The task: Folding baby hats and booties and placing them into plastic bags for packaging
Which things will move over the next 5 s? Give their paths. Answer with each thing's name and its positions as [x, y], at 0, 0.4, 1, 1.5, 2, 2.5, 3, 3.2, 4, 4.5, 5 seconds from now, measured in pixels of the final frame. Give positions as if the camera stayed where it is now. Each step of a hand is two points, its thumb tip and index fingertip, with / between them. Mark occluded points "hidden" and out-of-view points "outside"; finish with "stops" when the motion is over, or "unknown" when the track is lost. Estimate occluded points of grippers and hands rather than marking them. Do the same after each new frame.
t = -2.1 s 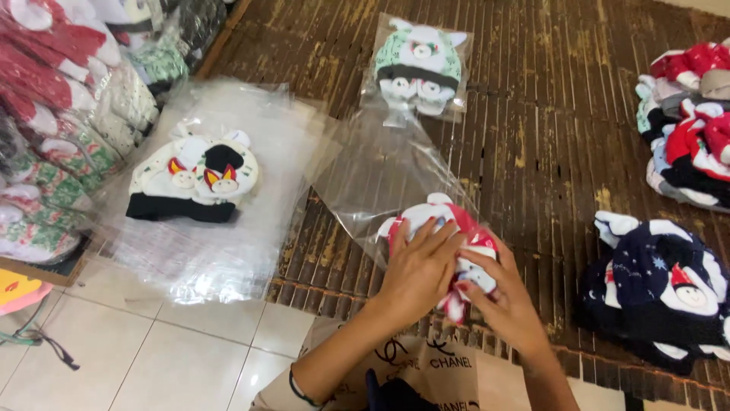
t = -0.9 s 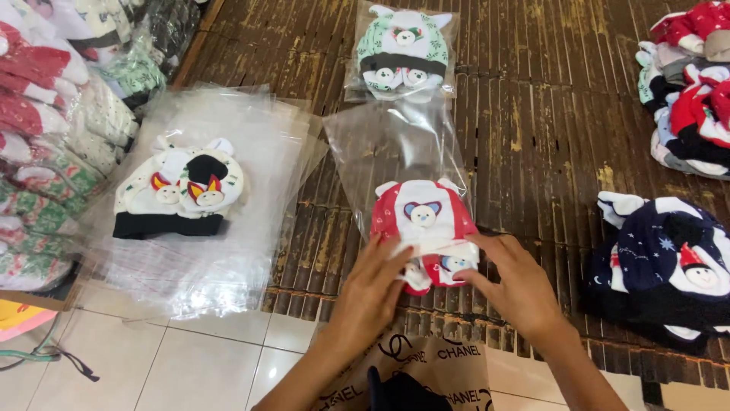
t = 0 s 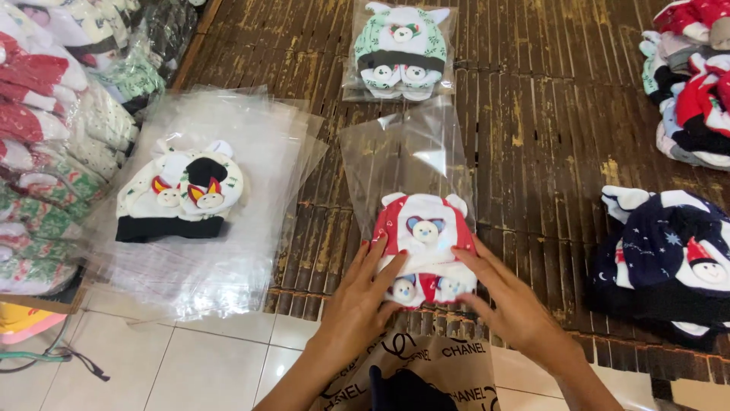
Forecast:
red and white baby hat with booties set: [425, 248] [421, 231] [415, 201] [410, 211] [402, 197] [401, 187] [410, 181] [414, 180] [413, 184] [418, 177] [418, 10]
clear plastic bag: [411, 183] [397, 178] [403, 177] [405, 199] [399, 205] [407, 213] [415, 206] [417, 203] [415, 187] [418, 177] [418, 10]
left hand: [397, 305]/[403, 255] [408, 291]/[410, 239] [393, 248]/[406, 220] [418, 262]/[428, 229] [428, 271]/[440, 246] [418, 321]/[413, 239] [375, 236]/[373, 235] [370, 237]/[367, 234] [358, 238]/[353, 224] [378, 199]/[368, 174] [376, 27]/[373, 9]
right hand: [461, 302]/[453, 250] [459, 288]/[463, 222] [462, 241]/[462, 220] [485, 292]/[474, 283] [398, 269]/[396, 218] [443, 317]/[427, 266] [481, 205]/[480, 211] [494, 203]/[492, 206] [483, 204]/[477, 212] [458, 191]/[469, 160] [466, 34]/[456, 19]

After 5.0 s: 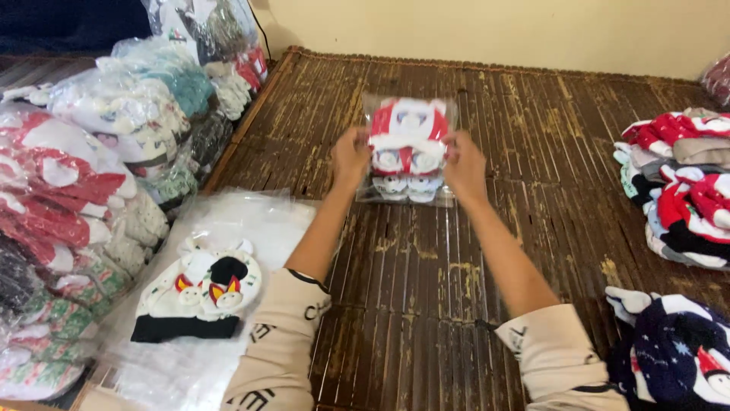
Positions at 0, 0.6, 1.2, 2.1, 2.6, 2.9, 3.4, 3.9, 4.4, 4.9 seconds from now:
red and white baby hat with booties set: [408, 137] [403, 147] [402, 157] stops
clear plastic bag: [408, 137] [403, 148] [402, 159] stops
navy and white baby hat: [671, 354] [671, 354] [653, 347] [430, 316] [426, 299] [422, 302] [430, 300] [426, 299] [418, 291] [418, 292]
navy snowman bootie: hidden hidden hidden [428, 342] [419, 325] [418, 321] [417, 316] [414, 309] [487, 318] [417, 344]
navy snowman bootie: [707, 354] [707, 354] [682, 350] [492, 346] [476, 338] [476, 332] [507, 315] [475, 367] stops
left hand: [374, 146]/[371, 133] [382, 171]/[368, 143] [468, 331]/[490, 305] [421, 295]/[391, 291] [410, 320]/[393, 265] [391, 317]/[374, 261] [409, 378]/[412, 341] [401, 361]/[405, 351] [407, 315]/[402, 313] [409, 324]/[407, 318]
right hand: [449, 155]/[440, 143] [485, 198]/[471, 179] outside/[664, 347] [490, 385]/[452, 352] [463, 319]/[478, 302] [476, 325]/[488, 286] [528, 307]/[521, 272] [434, 326]/[417, 311] [499, 308]/[502, 298] [422, 352]/[411, 331]

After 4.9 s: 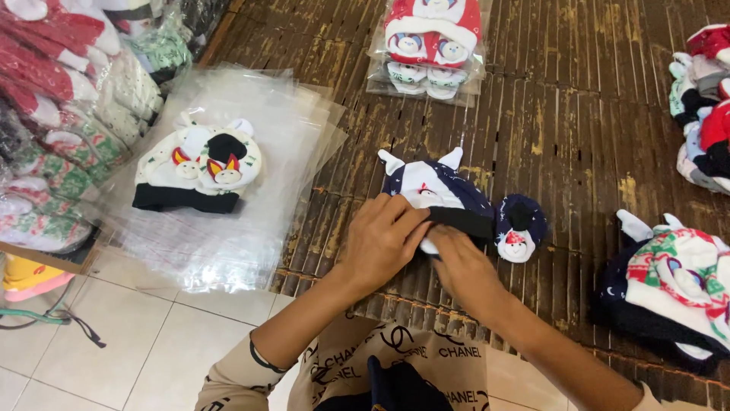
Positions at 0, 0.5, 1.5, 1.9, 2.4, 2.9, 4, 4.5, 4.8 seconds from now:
navy snowman bootie: [431, 241] [437, 252] [447, 245] [455, 250] stops
navy snowman bootie: [519, 227] [519, 227] [519, 227] [559, 217] [562, 223] [471, 242] [487, 245] [475, 250] [479, 253]
left hand: [427, 220]/[425, 214] [408, 258]/[420, 227] [405, 238]/[423, 225] [415, 246]/[427, 223] [428, 238]/[436, 229] [442, 216]/[444, 211] [446, 230]/[456, 223] [447, 235]/[458, 235] [451, 251]/[461, 251]
right hand: [434, 251]/[426, 230] [466, 272]/[459, 252] [447, 267]/[439, 260] [517, 258]/[514, 243] [555, 236]/[577, 223] [457, 277]/[440, 259] [488, 264]/[485, 259] [468, 264]/[467, 257] [483, 260]/[482, 264]

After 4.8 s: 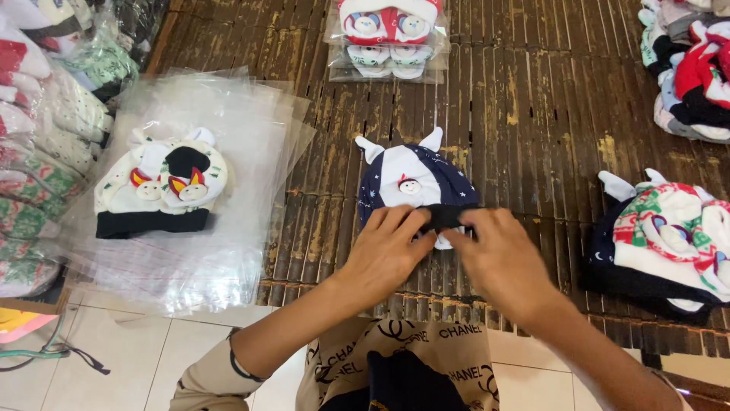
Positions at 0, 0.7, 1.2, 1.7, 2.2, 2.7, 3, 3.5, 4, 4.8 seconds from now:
navy and white baby hat: [415, 187] [412, 180] [411, 184] [410, 189] [420, 189] [421, 190] [419, 189] [442, 195] stops
navy snowman bootie: [415, 244] [417, 242] [413, 247] [399, 244] [398, 243] [396, 243] [412, 255] stops
clear plastic bag: hidden hidden hidden hidden hidden hidden hidden hidden [258, 189] [246, 179]
left hand: [425, 237]/[434, 236] [413, 237]/[424, 221] [410, 242]/[420, 235] [385, 230]/[392, 232] [387, 238]/[391, 230] [389, 233]/[396, 221] [387, 221]/[395, 203] [397, 233]/[402, 223] [267, 162]/[256, 156] [225, 135]/[215, 111]
right hand: [459, 241]/[459, 244] [449, 222]/[451, 211] [445, 226]/[445, 217] [445, 220]/[448, 217] [447, 221]/[447, 218] [467, 223]/[464, 219] [461, 227]/[460, 210] [480, 240]/[466, 216] [472, 235]/[463, 214] [250, 156]/[247, 155]

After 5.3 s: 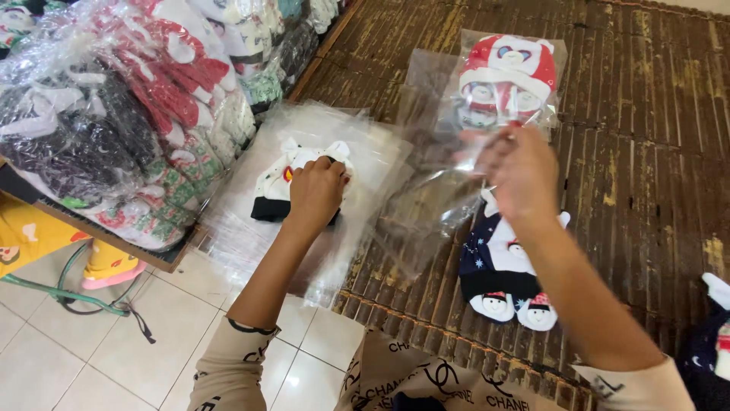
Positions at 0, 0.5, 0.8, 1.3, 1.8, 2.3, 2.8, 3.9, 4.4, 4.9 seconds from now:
navy and white baby hat: [502, 257] [502, 257] [502, 257] [495, 251] [535, 298] [522, 291] [568, 289] [528, 298] [561, 323] [533, 291]
navy snowman bootie: [493, 305] [493, 305] [493, 305] [494, 307] [564, 356] [561, 351] hidden hidden hidden hidden
navy snowman bootie: [537, 312] [537, 312] [537, 312] [544, 316] [615, 345] hidden hidden hidden hidden hidden
clear plastic bag: [439, 160] [494, 209] [500, 211] [521, 192] [498, 212] [503, 216] [506, 198] [523, 208] [497, 198] [492, 201]
left hand: [345, 179]/[341, 172] [484, 273]/[482, 274] [479, 261]/[491, 257] [499, 201]/[508, 202] [548, 283]/[544, 274] [548, 293]/[542, 281] [520, 233]/[541, 228] [537, 254]/[558, 251] [509, 242]/[525, 240] [515, 254]/[522, 251]
right hand: [519, 123]/[515, 132] [578, 170]/[558, 175] [589, 253]/[587, 255] [521, 278]/[545, 263] [585, 299]/[602, 279] [508, 353]/[549, 296] [602, 351]/[622, 314] [568, 354]/[569, 322] [625, 399]/[618, 352] [582, 341]/[581, 309]

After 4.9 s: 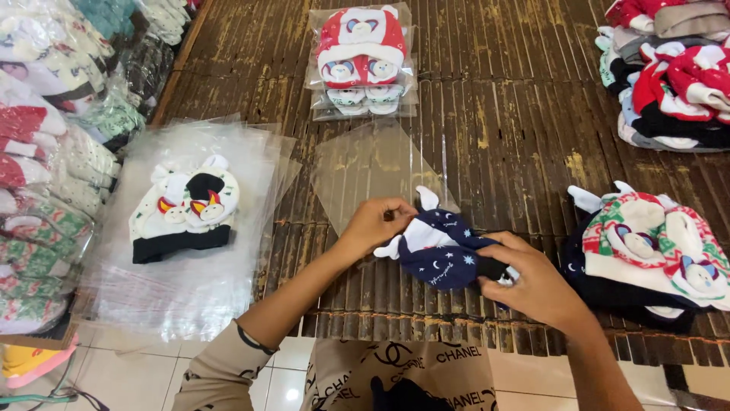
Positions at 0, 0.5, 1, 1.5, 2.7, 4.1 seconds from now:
navy and white baby hat: [443, 248] [438, 263] [462, 235] [458, 226] [475, 241] [417, 252]
clear plastic bag: [376, 177] [379, 178] [380, 175] [375, 176] [362, 175] [369, 196]
left hand: [410, 221]/[416, 216] [415, 213]/[423, 207] [405, 215]/[424, 203] [405, 206]/[418, 192] [391, 220]/[404, 214] [395, 234]/[398, 226]
right hand: [477, 282]/[472, 254] [464, 295]/[453, 268] [482, 257]/[480, 242] [477, 260]/[480, 234] [507, 284]/[519, 251] [445, 300]/[404, 247]

